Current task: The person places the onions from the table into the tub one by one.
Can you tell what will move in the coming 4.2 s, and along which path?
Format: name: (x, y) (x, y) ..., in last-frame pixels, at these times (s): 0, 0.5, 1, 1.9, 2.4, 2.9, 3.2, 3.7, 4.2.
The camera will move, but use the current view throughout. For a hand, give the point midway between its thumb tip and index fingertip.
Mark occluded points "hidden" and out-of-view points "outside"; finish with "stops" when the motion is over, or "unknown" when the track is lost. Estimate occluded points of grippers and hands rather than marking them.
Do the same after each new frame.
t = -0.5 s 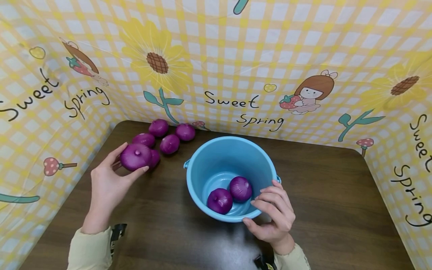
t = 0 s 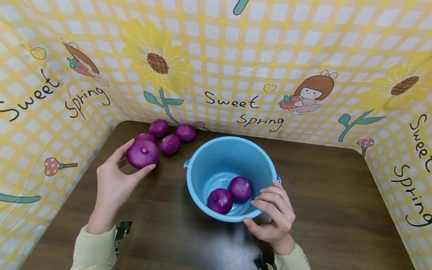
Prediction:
purple onion: (143, 154) (148, 152) (156, 149) (171, 148) (180, 148) (191, 151) (196, 152) (206, 155) (211, 157)
left hand: (138, 152) (144, 151) (152, 149) (165, 148) (174, 148) (185, 151) (190, 154) (200, 156) (205, 157)

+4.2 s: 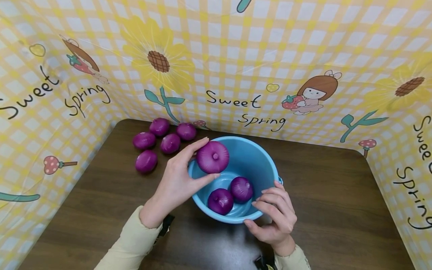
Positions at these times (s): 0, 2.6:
purple onion: (213, 157) (217, 181)
left hand: (207, 157) (172, 150)

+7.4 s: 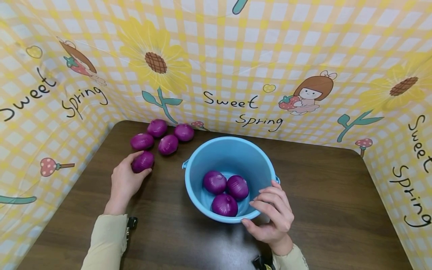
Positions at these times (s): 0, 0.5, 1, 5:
purple onion: hidden (143, 162) (144, 162) (178, 150)

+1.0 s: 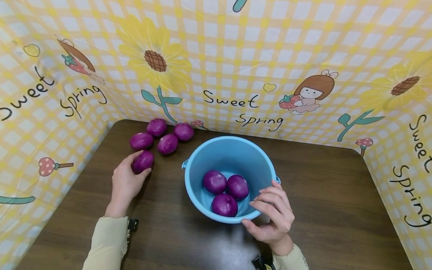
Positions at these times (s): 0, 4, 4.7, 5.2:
purple onion: (143, 161) (178, 150) (190, 157) (198, 165)
left hand: (140, 159) (171, 152) (183, 160) (191, 166)

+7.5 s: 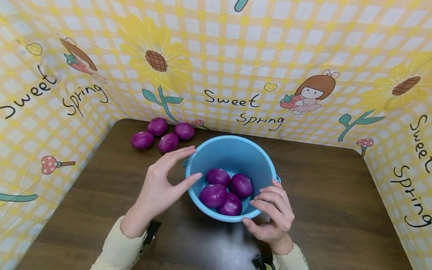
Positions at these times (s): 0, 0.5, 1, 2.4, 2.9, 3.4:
left hand: (191, 163) (184, 157) (176, 151) (161, 141) (163, 136) (165, 132)

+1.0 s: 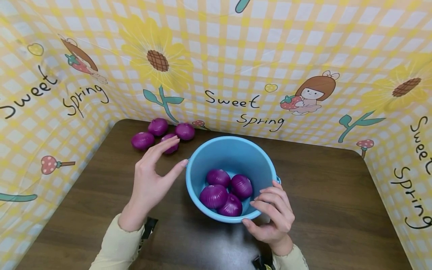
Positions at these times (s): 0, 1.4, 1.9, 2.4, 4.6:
left hand: (176, 152) (162, 141) (163, 136) (166, 132) (166, 140)

